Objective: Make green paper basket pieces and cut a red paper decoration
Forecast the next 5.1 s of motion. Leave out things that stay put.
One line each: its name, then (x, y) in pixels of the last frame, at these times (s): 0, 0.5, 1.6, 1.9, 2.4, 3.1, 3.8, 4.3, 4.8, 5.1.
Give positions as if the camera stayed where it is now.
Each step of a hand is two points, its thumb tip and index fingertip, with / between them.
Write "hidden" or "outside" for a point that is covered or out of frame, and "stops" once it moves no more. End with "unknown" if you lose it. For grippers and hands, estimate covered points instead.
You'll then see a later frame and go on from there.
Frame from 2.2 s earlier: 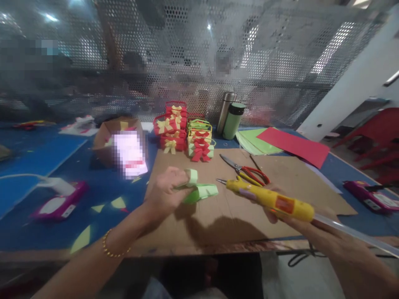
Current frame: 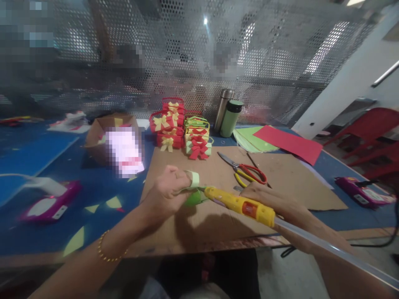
green paper basket: (196, 195) (199, 190) (202, 199) (202, 197) (200, 196) (198, 200) (198, 197) (198, 198) (183, 175) (188, 182)
yellow hot glue gun: (241, 205) (291, 179) (308, 186) stops
left hand: (192, 187)/(191, 198) (190, 185)/(188, 194) (191, 189)/(194, 197) (192, 190)/(199, 188) (194, 189)/(200, 191) (192, 192)/(199, 192) (194, 184)/(198, 185) (201, 190)/(192, 193) (183, 170)/(177, 165) (189, 172)/(187, 168)
right hand: (264, 223)/(233, 202) (293, 197)/(277, 183) (213, 209)/(209, 192) (210, 205)/(207, 197) (206, 207)/(202, 198) (204, 210)/(200, 202) (206, 205)/(202, 196) (209, 194)/(203, 190) (202, 206)/(203, 178) (206, 200)/(195, 182)

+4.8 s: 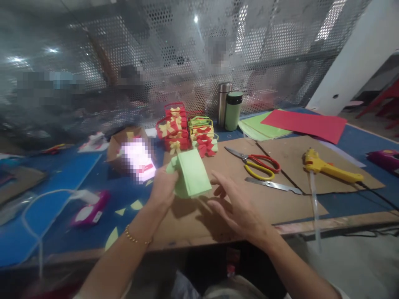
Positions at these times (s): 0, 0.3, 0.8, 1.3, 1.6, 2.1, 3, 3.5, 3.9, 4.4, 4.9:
green paper basket: (192, 174) (197, 179) (200, 173) (209, 165) (208, 171) (209, 177) (209, 179) (207, 193) (207, 193) (207, 193) (209, 183)
left hand: (190, 168)/(185, 165) (196, 169)/(194, 166) (192, 164)/(199, 166) (193, 172)/(188, 163) (212, 187)/(195, 154) (197, 182)/(203, 175) (201, 181)/(205, 183) (206, 187)/(203, 191) (203, 188)/(202, 191) (202, 187)/(201, 189) (198, 184)/(200, 185)
right hand: (212, 199)/(208, 174) (215, 194)/(203, 178) (225, 183)/(213, 171) (231, 173)/(222, 165) (227, 178)/(218, 170) (223, 182)/(214, 175) (218, 187)/(213, 175) (219, 187)/(219, 194) (216, 186)/(214, 190) (218, 186)/(215, 189) (218, 189)/(214, 182)

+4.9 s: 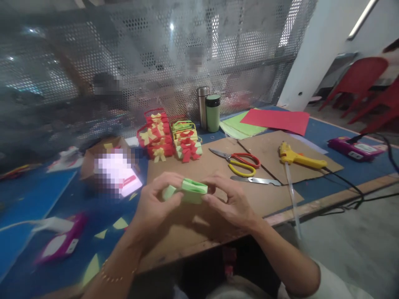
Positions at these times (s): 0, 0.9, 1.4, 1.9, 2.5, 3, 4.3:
green paper basket: (193, 190) (192, 190) (194, 189) (196, 198) (198, 207) (199, 199) (201, 200)
left hand: (182, 193)/(184, 193) (187, 196)/(194, 192) (185, 192)/(188, 193) (189, 200)/(194, 202) (191, 203)/(193, 207) (191, 203)/(190, 209) (194, 204)/(190, 210)
right hand: (202, 194)/(198, 188) (209, 192)/(193, 181) (207, 193)/(197, 181) (205, 194)/(202, 198) (206, 197)/(200, 203) (210, 203)/(204, 199) (213, 200)/(208, 204)

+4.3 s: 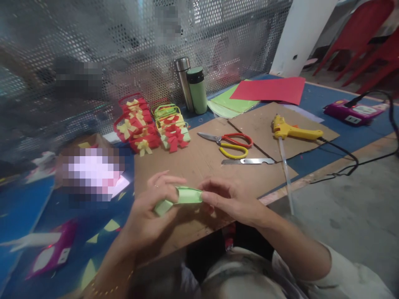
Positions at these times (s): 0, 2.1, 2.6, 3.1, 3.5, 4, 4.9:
green paper basket: (187, 196) (175, 174) (178, 181) stops
yellow hot glue gun: (292, 131) (285, 119) (230, 173) (219, 182) (217, 182) (217, 179) (220, 179)
left hand: (180, 200)/(175, 209) (169, 182)/(170, 186) (171, 185)/(171, 191) (173, 188)/(173, 194) stops
right hand: (198, 196)/(196, 198) (285, 129)/(276, 138) (237, 187)/(236, 196) (229, 192)/(221, 200) (232, 188)/(216, 187) (231, 190)/(219, 190) (235, 187)/(223, 190)

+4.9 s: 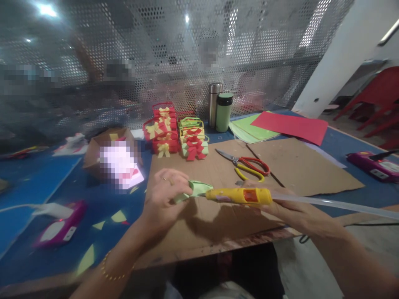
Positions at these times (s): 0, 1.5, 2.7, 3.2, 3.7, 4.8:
green paper basket: (198, 189) (200, 188) (195, 190) (195, 193) (190, 189) (201, 190)
yellow hot glue gun: (240, 196) (237, 198) (279, 185) (347, 168) (321, 162) (319, 172)
left hand: (191, 191)/(193, 199) (195, 193)/(195, 196) (187, 190)/(186, 194) (188, 188)/(187, 191) (186, 184)/(182, 182) (197, 229)/(205, 236)
right hand: (256, 207)/(239, 208) (257, 210)/(234, 206) (293, 201)/(278, 208) (349, 182)/(332, 183) (326, 172)/(315, 165) (253, 202)/(237, 200)

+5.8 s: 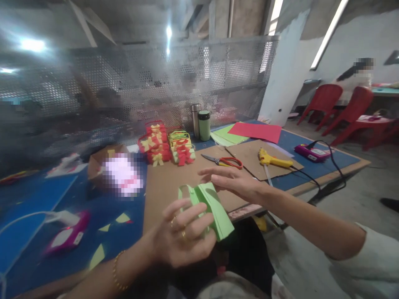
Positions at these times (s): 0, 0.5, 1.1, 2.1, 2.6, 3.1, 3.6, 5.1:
green paper basket: (211, 209) (208, 203) (210, 168) (209, 176) (208, 182) (210, 185) (207, 180) hidden
left hand: (207, 231)/(212, 236) (202, 223)/(203, 224) (181, 185)/(184, 182) (199, 178)/(196, 181) (199, 177)/(198, 180) (198, 176)/(201, 177) (202, 172)/(202, 172) unknown
right hand: (209, 179)/(198, 178) (208, 188)/(197, 182) (221, 156)/(213, 150) (220, 186)/(216, 183) (218, 192)/(220, 192) (218, 195)/(225, 194) (215, 182)/(221, 187) (271, 180)/(261, 183)

